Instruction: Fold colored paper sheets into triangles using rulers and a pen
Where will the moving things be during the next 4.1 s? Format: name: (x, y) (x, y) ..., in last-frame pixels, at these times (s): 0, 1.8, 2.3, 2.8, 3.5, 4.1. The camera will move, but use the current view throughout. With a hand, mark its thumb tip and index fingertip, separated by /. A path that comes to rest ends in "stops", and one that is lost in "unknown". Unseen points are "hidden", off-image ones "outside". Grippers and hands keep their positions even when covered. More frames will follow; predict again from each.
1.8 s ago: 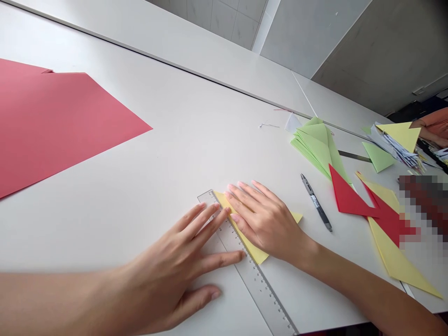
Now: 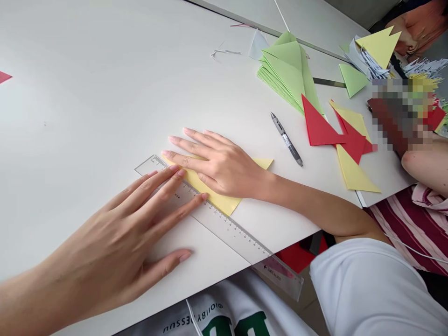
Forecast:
yellow folded paper sheet: (221, 179) (217, 176) (217, 176) (217, 176) (198, 168) (172, 196)
clear plastic ruler: (214, 220) hidden hidden (218, 244) (216, 248) (216, 198)
right hand: (201, 166)/(164, 157) (224, 167)/(207, 154) (272, 171)/(257, 155) (277, 175)/(268, 156) (298, 266)/(247, 252) (255, 221)/(239, 199)

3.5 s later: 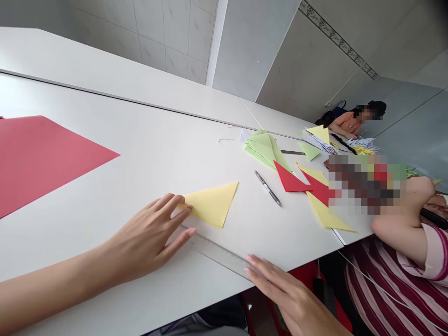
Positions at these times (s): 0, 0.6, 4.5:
yellow folded paper sheet: (212, 203) (194, 221) (205, 225)
clear plastic ruler: (223, 257) (223, 217) (214, 174)
left hand: (193, 230)/(195, 215) (187, 255)/(211, 249) (210, 251)/(201, 202)
right hand: (294, 294)/(246, 272) (252, 246)/(239, 224) unknown

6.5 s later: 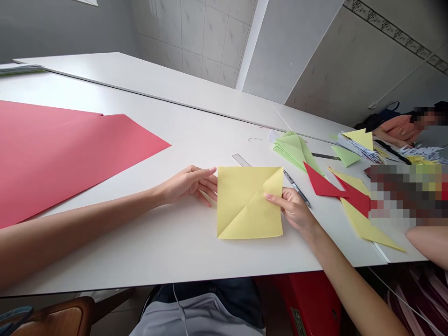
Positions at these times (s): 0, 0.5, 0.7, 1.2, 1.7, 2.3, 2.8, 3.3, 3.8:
yellow folded paper sheet: (250, 202) (243, 201) (242, 198) (241, 197) (236, 226) (233, 242) (244, 242) (241, 231) (237, 232)
clear plastic ruler: (244, 163) (244, 163) (244, 163) (244, 163) (244, 163) (244, 163) (244, 163) (266, 184) (283, 219)
left hand: (221, 172)/(226, 189) (224, 180)/(218, 192) (223, 177)/(216, 188) (221, 174)/(216, 184) unknown
right hand: (265, 195)/(258, 194) (264, 195)/(258, 197) (269, 191)/(270, 204) (272, 189)/(273, 207) (261, 203)/(285, 211) (256, 216)/(267, 229) (257, 203)/(273, 215) (271, 197)/(269, 186) (324, 274)/(308, 245)

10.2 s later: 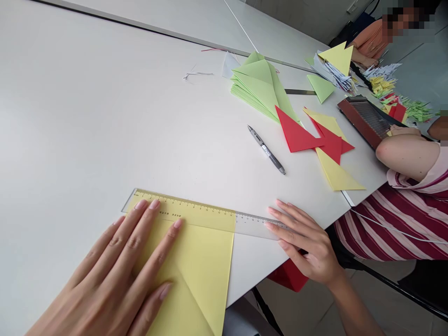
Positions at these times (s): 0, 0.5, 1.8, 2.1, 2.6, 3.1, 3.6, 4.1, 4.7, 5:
yellow folded paper sheet: (176, 268) (176, 268) (174, 273) (176, 228) (171, 226) (170, 220) (175, 214) stops
clear plastic ruler: (218, 218) (221, 220) (229, 228) (222, 195) (221, 188) (219, 182) stops
right hand: (284, 239)/(267, 224) (284, 240)/(267, 228) (204, 249)/(183, 215) (202, 207)/(181, 181) (203, 204)/(179, 179) (212, 189)/(197, 164) (217, 184)/(220, 172) (216, 183)/(224, 174) stops

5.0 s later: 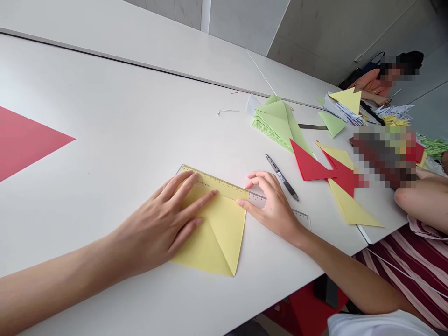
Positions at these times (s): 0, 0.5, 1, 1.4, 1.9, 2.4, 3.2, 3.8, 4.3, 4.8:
yellow folded paper sheet: (208, 220) (208, 220) (208, 220) (208, 220) (192, 242) (182, 257) stops
clear plastic ruler: (243, 197) (241, 200) (243, 200) (242, 206) (240, 217) (241, 219) (242, 216) (243, 217) (259, 191) (266, 180)
left hand: (197, 218)/(219, 194) (201, 219)/(220, 194) (202, 221)/(222, 198) (202, 228)/(224, 208) (209, 240)/(215, 215) (222, 262)/(236, 229) (222, 260)/(238, 227) (222, 260)/(236, 228) (209, 248)/(231, 224) (217, 265)/(236, 225)
right hand: (240, 200)/(247, 192) (242, 198)/(239, 186) (243, 198)/(232, 185) (244, 200)/(232, 186) (240, 205)/(227, 191) (240, 207)/(228, 192) (239, 206)/(227, 190) (238, 205)/(226, 190) (241, 179)/(233, 165) (282, 137)/(284, 130)

